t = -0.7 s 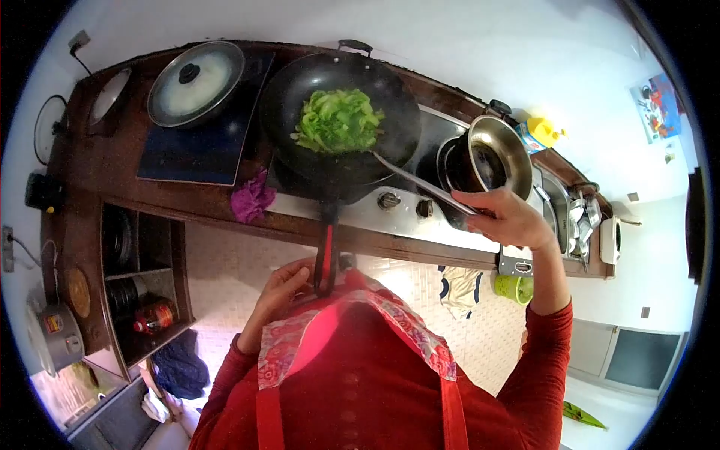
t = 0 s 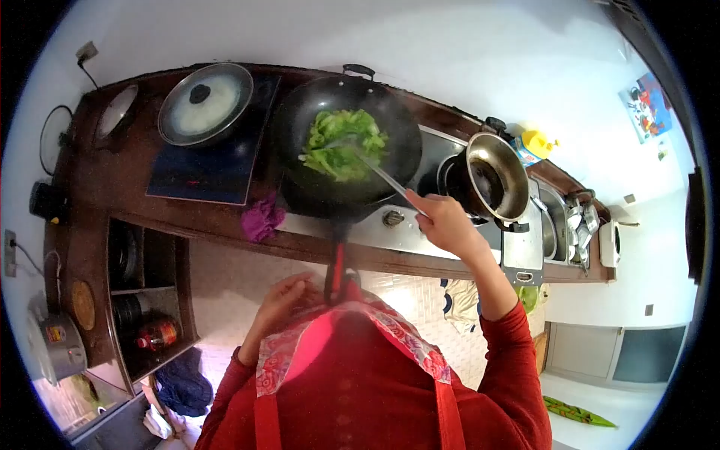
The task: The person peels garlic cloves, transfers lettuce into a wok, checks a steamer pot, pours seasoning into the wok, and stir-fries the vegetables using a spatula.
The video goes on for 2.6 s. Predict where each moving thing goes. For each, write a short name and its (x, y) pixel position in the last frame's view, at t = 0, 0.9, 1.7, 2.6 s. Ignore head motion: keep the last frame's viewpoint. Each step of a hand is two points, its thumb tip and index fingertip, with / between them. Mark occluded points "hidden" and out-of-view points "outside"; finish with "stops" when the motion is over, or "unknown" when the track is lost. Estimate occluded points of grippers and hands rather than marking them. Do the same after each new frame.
metal spatula: (382, 174) (399, 169) (404, 178) (448, 173)
left hand: (303, 283)/(312, 275) (307, 282)/(315, 275) (312, 277)/(321, 275) (351, 299)/(353, 296)
right hand: (418, 217)/(407, 192) (417, 207)/(417, 185) (413, 243)/(415, 226) (444, 220)/(443, 215)

